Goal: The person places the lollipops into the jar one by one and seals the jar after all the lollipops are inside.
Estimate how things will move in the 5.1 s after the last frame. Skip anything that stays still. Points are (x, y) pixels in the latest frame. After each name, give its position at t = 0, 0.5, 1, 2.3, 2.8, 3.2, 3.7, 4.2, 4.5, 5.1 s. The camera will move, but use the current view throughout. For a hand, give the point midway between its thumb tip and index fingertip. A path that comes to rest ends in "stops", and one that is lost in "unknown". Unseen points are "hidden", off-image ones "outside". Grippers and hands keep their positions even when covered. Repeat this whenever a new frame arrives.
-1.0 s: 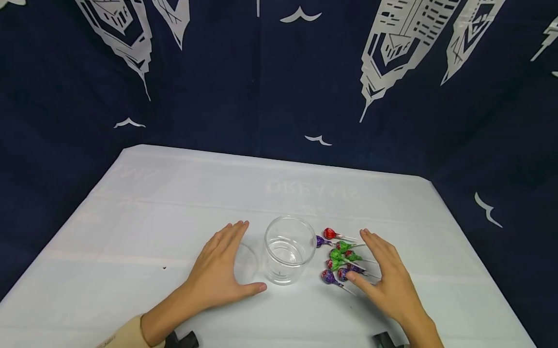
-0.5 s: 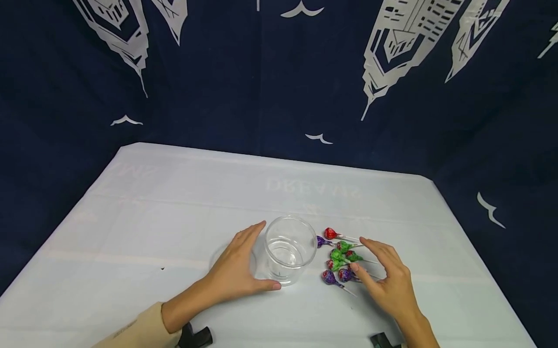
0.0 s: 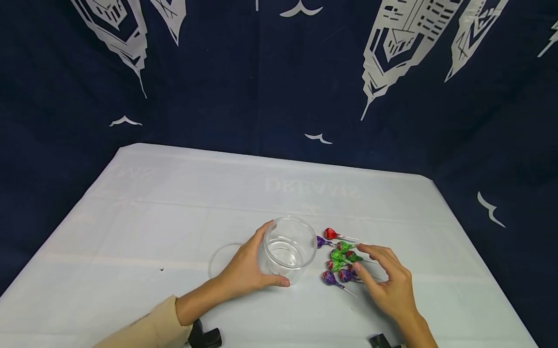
right hand: (362, 253) (362, 257) (361, 260) (359, 266) (360, 265) (361, 264) (361, 262) (365, 260) stops

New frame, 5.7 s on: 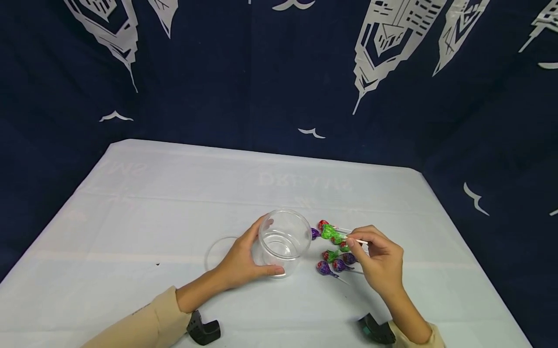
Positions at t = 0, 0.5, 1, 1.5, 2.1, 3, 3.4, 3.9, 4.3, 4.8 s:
green-wrapped lollipop: (329, 232) (315, 224) (300, 220) (292, 225) (276, 250) stops
right hand: (353, 239) (341, 229) (327, 225) (317, 224) (311, 222) (333, 230) (346, 236) (352, 242) (357, 253) (361, 267)

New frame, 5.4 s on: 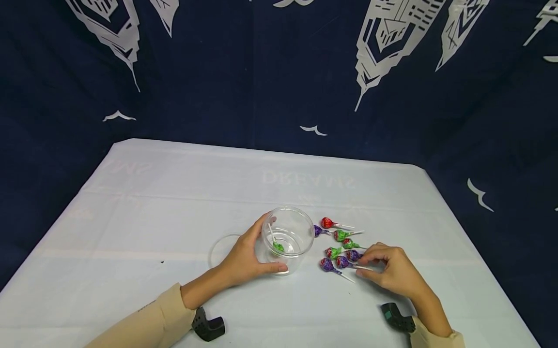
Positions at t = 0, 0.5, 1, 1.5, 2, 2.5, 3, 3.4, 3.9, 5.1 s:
purple-wrapped lollipop: (343, 262) (343, 262) (343, 262) (342, 262) (344, 262) (344, 257) (343, 248) (341, 240) (330, 228) (307, 221)
right hand: (363, 271) (363, 273) (362, 273) (363, 272) (365, 270) (367, 266) (366, 259) (363, 251) (354, 236) (332, 224)

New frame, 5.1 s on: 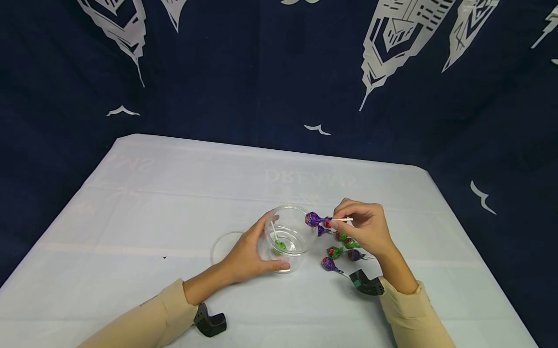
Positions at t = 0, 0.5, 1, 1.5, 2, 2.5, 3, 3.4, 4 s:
purple-wrapped lollipop: (313, 219) (293, 245) stops
right hand: (337, 223) (333, 228) (348, 236) (354, 243) (352, 254) (349, 266) (349, 271) stops

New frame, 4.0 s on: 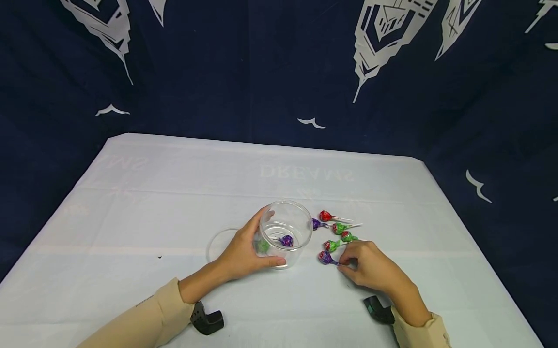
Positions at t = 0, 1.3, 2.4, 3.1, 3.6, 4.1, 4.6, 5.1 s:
purple-wrapped lollipop: (325, 257) (324, 251) (336, 228) (326, 222) (310, 221) (300, 227) (280, 252) (280, 252)
right hand: (345, 270) (347, 261) (361, 239) (349, 230) (335, 226) (324, 228) (317, 234) (335, 245)

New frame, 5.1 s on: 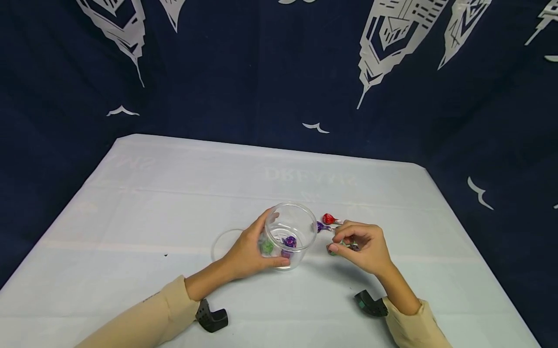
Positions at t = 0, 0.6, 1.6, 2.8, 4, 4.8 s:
right hand: (339, 246) (350, 253) (358, 251) (375, 257) stops

